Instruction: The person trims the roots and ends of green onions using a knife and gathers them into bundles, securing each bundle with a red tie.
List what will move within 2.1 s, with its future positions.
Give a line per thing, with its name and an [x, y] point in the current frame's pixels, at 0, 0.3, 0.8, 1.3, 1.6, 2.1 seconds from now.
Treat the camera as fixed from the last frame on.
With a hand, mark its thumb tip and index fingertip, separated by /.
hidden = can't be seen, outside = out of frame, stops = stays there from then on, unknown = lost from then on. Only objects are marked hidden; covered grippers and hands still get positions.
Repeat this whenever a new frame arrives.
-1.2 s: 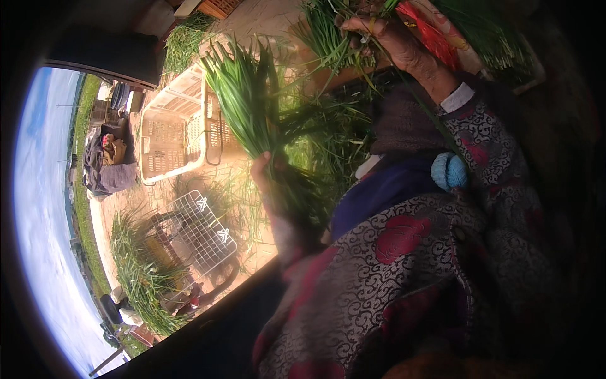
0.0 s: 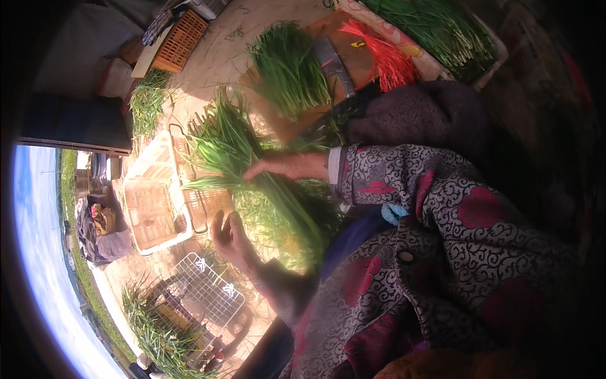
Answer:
bunch of green onions: [254, 171] [242, 198] [242, 196] [268, 203] [262, 203] [261, 206]
left hand: [235, 214]/[224, 209] [242, 212]/[245, 191] [272, 216]/[265, 199] [295, 227]/[289, 208] [294, 227]/[287, 207] [288, 228]/[284, 210]
right hand: [245, 180]/[245, 181] [252, 212]/[252, 216] [255, 168]/[249, 152] [235, 95]/[236, 103] [249, 165]/[264, 142] [248, 80]/[231, 96]

